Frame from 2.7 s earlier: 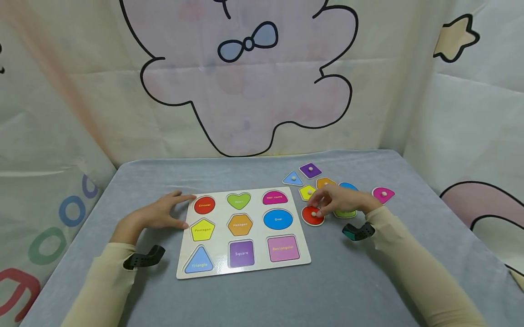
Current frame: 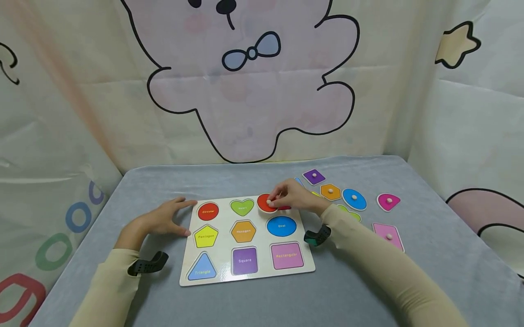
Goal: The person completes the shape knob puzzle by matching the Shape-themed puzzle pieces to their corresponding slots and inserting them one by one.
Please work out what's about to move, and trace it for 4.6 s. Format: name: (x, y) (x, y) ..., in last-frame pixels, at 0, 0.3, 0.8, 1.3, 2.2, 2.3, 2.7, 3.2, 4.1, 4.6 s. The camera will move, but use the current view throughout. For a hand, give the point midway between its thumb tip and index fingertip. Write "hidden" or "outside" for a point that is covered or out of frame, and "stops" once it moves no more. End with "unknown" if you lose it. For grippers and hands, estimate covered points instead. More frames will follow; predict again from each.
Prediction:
red circle puzzle piece: (268, 203) (262, 202) (250, 201) (241, 202) (225, 205) (224, 205) (221, 205) (217, 206) (208, 208) (207, 210)
right hand: (272, 203) (266, 203) (254, 201) (243, 203) (229, 205) (228, 205) (225, 206) (221, 207) (211, 208) (210, 210)

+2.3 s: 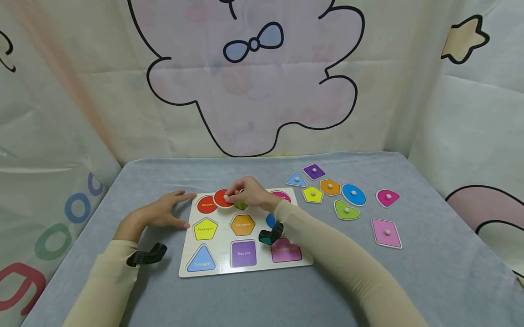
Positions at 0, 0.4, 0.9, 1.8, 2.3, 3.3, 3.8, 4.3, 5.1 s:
red circle puzzle piece: (224, 199) (220, 199) (217, 199) (208, 202) stops
right hand: (228, 199) (224, 199) (220, 200) (211, 201) (209, 204) (208, 205) (208, 202) (213, 201) (233, 202)

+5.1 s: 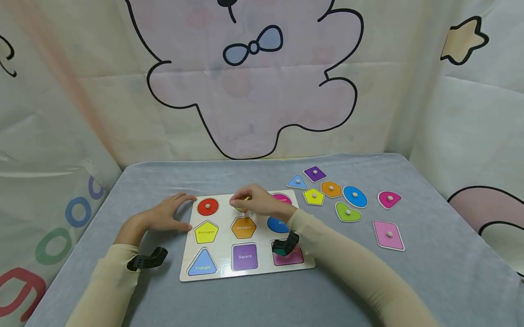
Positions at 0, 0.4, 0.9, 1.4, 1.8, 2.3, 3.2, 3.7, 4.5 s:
right hand: (233, 205) (254, 205) (275, 202) (302, 197) (319, 196) (336, 194) (349, 213) (352, 215) (346, 208)

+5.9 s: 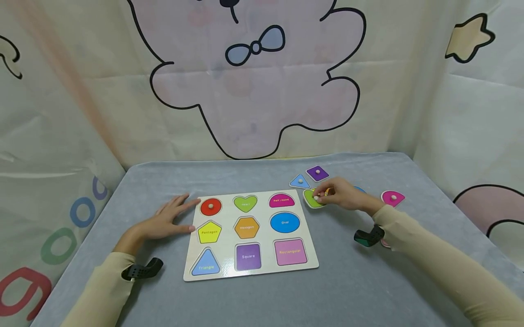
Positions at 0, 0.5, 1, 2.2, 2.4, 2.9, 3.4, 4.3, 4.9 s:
green heart puzzle piece: (314, 199) (299, 196) (285, 198) (253, 199) (249, 201) (244, 202) stops
right hand: (319, 200) (304, 197) (290, 198) (257, 199) (254, 200) (249, 201) stops

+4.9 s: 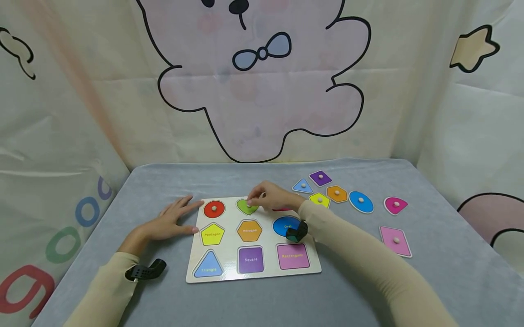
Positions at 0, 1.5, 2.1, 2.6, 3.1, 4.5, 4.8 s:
right hand: (250, 204) (328, 199) (364, 197) (378, 197) (392, 196) (401, 204) (396, 200)

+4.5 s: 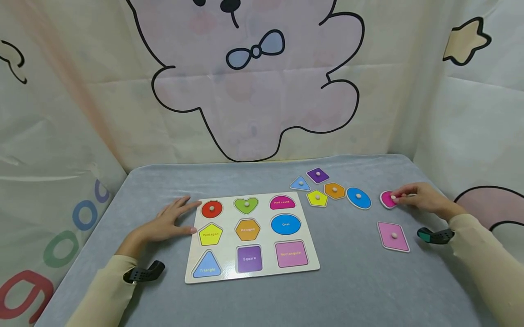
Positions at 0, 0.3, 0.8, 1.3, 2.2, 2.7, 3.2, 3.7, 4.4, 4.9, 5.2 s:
magenta semicircle puzzle piece: (390, 199) (385, 195) (373, 193) (361, 192) (335, 189) (314, 192) (293, 196) (283, 199) stops
right hand: (397, 199) (392, 195) (380, 194) (369, 194) (343, 190) (321, 194) (301, 198) (289, 201) (285, 203) stops

